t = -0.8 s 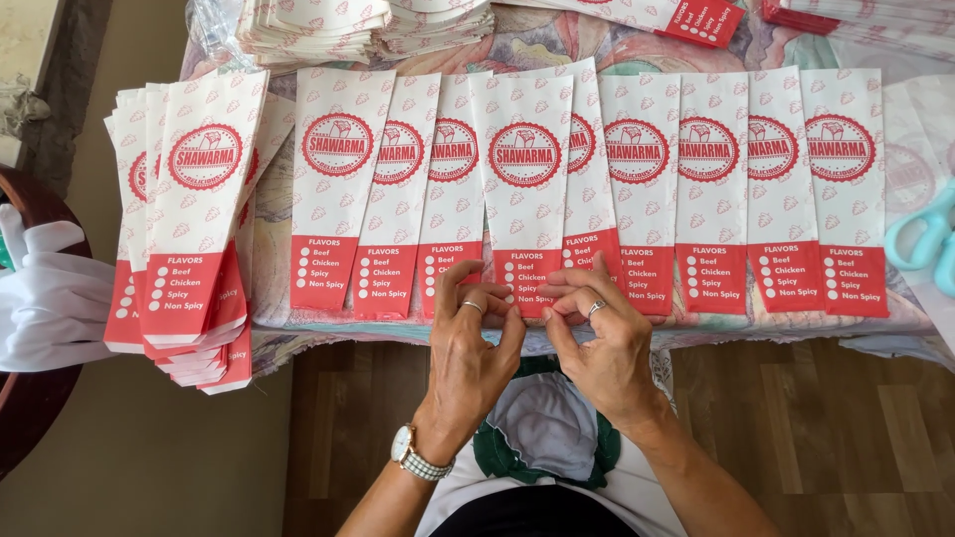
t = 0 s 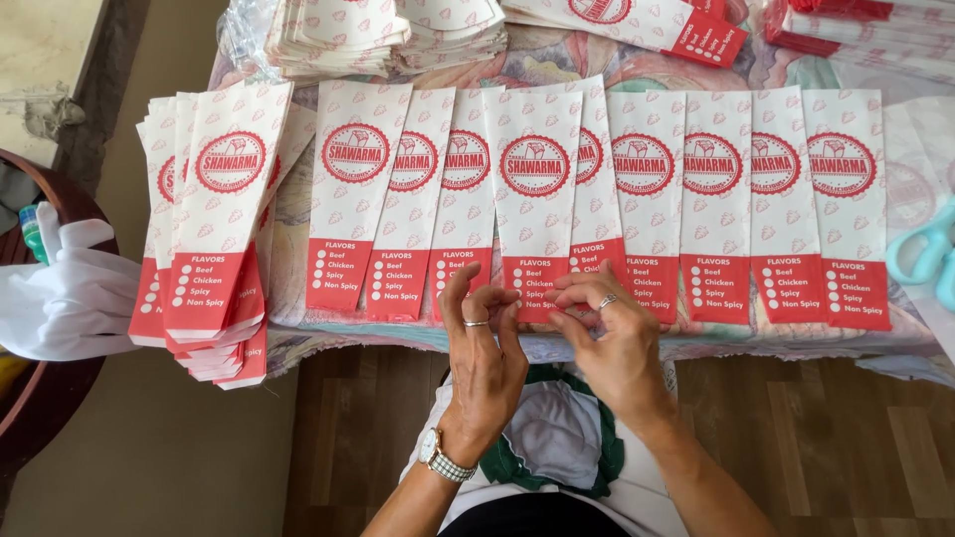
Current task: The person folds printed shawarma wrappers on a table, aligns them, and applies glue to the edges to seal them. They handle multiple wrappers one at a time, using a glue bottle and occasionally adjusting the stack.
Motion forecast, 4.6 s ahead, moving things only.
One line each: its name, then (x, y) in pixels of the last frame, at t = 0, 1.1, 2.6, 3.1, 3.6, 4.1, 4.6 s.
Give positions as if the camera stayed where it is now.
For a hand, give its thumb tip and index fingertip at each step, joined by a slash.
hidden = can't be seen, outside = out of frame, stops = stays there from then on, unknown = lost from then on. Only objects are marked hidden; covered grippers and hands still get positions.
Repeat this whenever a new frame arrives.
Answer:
left hand: (511, 304)/(511, 296) (437, 334)/(435, 309) (434, 304)/(417, 298) (452, 310)/(428, 298) (355, 336)/(354, 317) (355, 329)/(365, 328) (369, 310)/(356, 321)
right hand: (545, 314)/(558, 311) (475, 326)/(472, 311) (461, 314)/(473, 304) (473, 317)/(471, 302) (464, 312)/(443, 302) (398, 329)/(399, 324) (403, 312)/(413, 320)

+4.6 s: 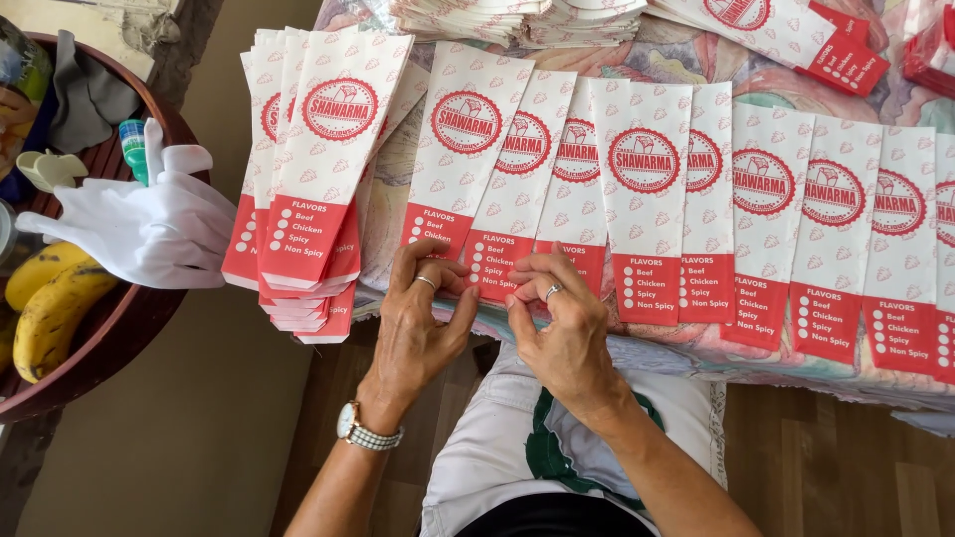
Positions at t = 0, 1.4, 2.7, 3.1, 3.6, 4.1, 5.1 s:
left hand: (475, 284)/(460, 293) (448, 282)/(455, 274) (414, 298)/(423, 295) (414, 294)/(417, 291) (418, 277)/(410, 285) (439, 275)/(402, 263) (413, 264)/(375, 255)
right hand: (507, 291)/(518, 301) (510, 300)/(511, 288) (456, 303)/(457, 296) (457, 298)/(460, 297) (456, 282)/(467, 291) (458, 285)/(472, 284) (466, 288)/(475, 280)

